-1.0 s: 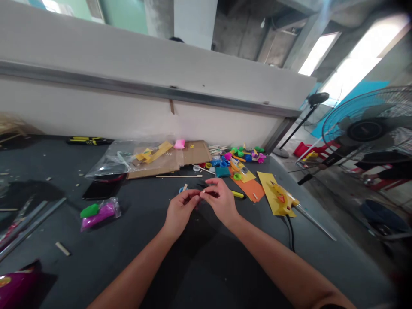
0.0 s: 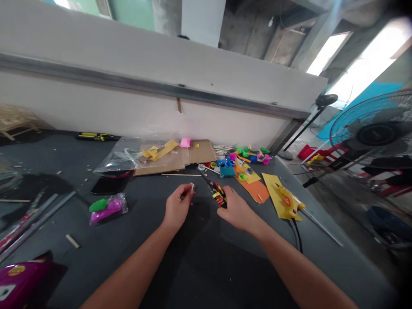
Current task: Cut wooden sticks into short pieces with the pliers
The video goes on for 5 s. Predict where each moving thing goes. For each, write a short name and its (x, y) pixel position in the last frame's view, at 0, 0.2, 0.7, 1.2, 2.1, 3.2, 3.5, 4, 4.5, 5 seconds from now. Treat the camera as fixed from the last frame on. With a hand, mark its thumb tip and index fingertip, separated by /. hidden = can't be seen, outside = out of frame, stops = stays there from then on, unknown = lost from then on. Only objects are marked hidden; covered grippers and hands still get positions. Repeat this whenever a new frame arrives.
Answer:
black, yellow and red pliers: (218, 194) (211, 201) (210, 204) (208, 204) (207, 204) (206, 204) (209, 202) (206, 206) (205, 204) (207, 203)
left hand: (195, 191)/(195, 189) (192, 192)/(194, 189) (190, 192)/(193, 192) (188, 193)/(192, 190) (185, 194)/(192, 191) (187, 193)/(193, 190) (190, 192)/(192, 188) stops
right hand: (221, 208)/(221, 195) (214, 216)/(216, 202) (215, 218)/(215, 202) (214, 220)/(215, 203) (212, 220)/(215, 204) (210, 220)/(212, 206) (211, 218)/(213, 204) (209, 222)/(212, 203) (209, 220)/(212, 205) (211, 219)/(214, 201)

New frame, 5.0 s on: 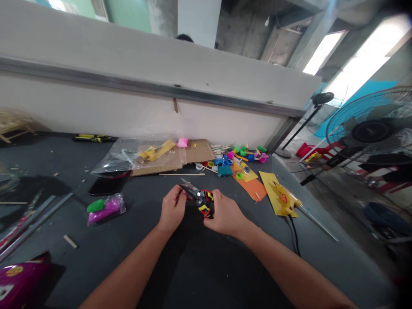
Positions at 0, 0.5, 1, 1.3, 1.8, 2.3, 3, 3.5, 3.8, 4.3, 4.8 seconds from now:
black, yellow and red pliers: (203, 201) (204, 200) (205, 200) (203, 201) (203, 205) (203, 206) (203, 205) (208, 198) (214, 191) (218, 193) (222, 193)
short wooden stick piece: hidden hidden hidden hidden hidden hidden hidden (186, 185) (186, 184) (174, 181) (182, 186)
left hand: (187, 190)/(191, 191) (186, 192)/(189, 195) (186, 190)/(187, 189) (185, 190)/(187, 189) (184, 190)/(187, 187) (182, 190)/(186, 188) (182, 191)/(186, 188) (185, 189)/(188, 185) (183, 188)/(185, 179) (174, 181)/(175, 180) (182, 186)/(180, 188)
right hand: (208, 217)/(211, 199) (208, 215)/(212, 199) (209, 216)/(213, 200) (208, 218)/(212, 201) (206, 221)/(210, 205) (207, 223)/(209, 207) (207, 222)/(209, 206) (207, 215)/(210, 203) (214, 206)/(220, 195) (218, 199)/(217, 185) (181, 181)/(180, 181)

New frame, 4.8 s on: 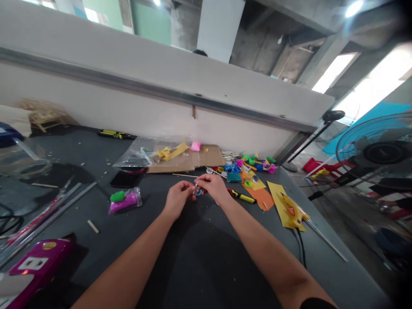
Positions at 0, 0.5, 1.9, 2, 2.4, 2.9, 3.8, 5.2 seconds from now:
blue bottle cap: (200, 191) (198, 191) (196, 191) (196, 191) (189, 185) stops
left hand: (196, 187)/(193, 188) (195, 191)/(193, 187) (197, 195)/(197, 189) (197, 195)/(197, 189) (187, 186)/(185, 178) (193, 194)/(200, 184) (196, 193)/(197, 185) (193, 191)/(189, 195)
right hand: (195, 182)/(194, 182) (203, 183)/(202, 183) (198, 184)/(197, 186) (197, 184)/(197, 185) (200, 183)/(198, 184) (197, 190)/(195, 189) (198, 186)/(196, 186) (190, 195)/(188, 194)

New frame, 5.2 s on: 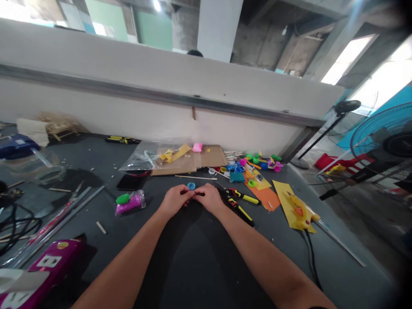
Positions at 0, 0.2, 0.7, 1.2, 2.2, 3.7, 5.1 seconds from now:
left hand: (195, 193)/(191, 197) (195, 192)/(191, 197) (198, 194)/(199, 191) (198, 194)/(198, 196) (195, 193)/(190, 199) (189, 185)/(188, 193) (198, 196)/(198, 199)
right hand: (193, 196)/(191, 196) (193, 196)/(191, 196) (196, 188)/(195, 188) (193, 191)/(192, 187) (192, 197)/(191, 194) (196, 186)/(196, 185) (196, 187)/(196, 188)

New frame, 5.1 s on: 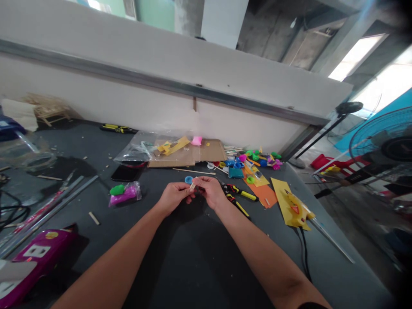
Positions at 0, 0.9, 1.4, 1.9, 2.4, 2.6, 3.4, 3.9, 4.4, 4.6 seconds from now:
black, yellow and red pliers: (232, 192) (232, 192) (232, 192) (232, 194) (235, 195) (237, 204) (228, 214) (227, 215) (229, 214) (231, 213)
short wooden stick piece: (192, 188) (192, 185) (193, 183) (195, 179) (198, 182) (197, 182) (195, 188) stops
short wooden stick piece: (193, 188) (194, 186) (195, 183) (197, 179) (200, 183) (198, 184) (196, 190) stops
left hand: (196, 190)/(195, 193) (196, 189)/(197, 193) (197, 185)/(198, 181) (200, 184)/(200, 180) (201, 186)/(200, 180) (199, 186)/(199, 180) (195, 189)/(197, 184) (196, 190)/(198, 186) (199, 191)/(203, 195) (198, 191)/(202, 199)
right hand: (193, 181)/(194, 181) (194, 180)/(193, 181) (192, 179)/(192, 180) (231, 208)/(238, 187) (237, 207)/(238, 190) (240, 219)/(234, 198) (233, 232)/(226, 208) (230, 230)/(226, 215) (233, 229)/(228, 206) (235, 228)/(228, 206)

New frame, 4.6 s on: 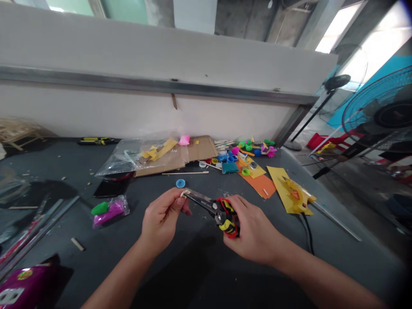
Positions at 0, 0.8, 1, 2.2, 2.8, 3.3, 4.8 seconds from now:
black, yellow and red pliers: (225, 215) (226, 221) (225, 222) (221, 223) (219, 220) (219, 218) (222, 199)
left hand: (183, 198)/(190, 206) (181, 200)/(185, 213) (181, 196)/(186, 210) (183, 188)/(181, 209) (184, 190)/(182, 208) (186, 192)/(184, 207) (186, 189)/(186, 199)
right hand: (231, 231)/(221, 208) (232, 239)/(222, 220) (233, 238)/(222, 219) (224, 242)/(217, 231) (225, 237)/(220, 223) (225, 234)/(219, 214) (224, 212)/(224, 197)

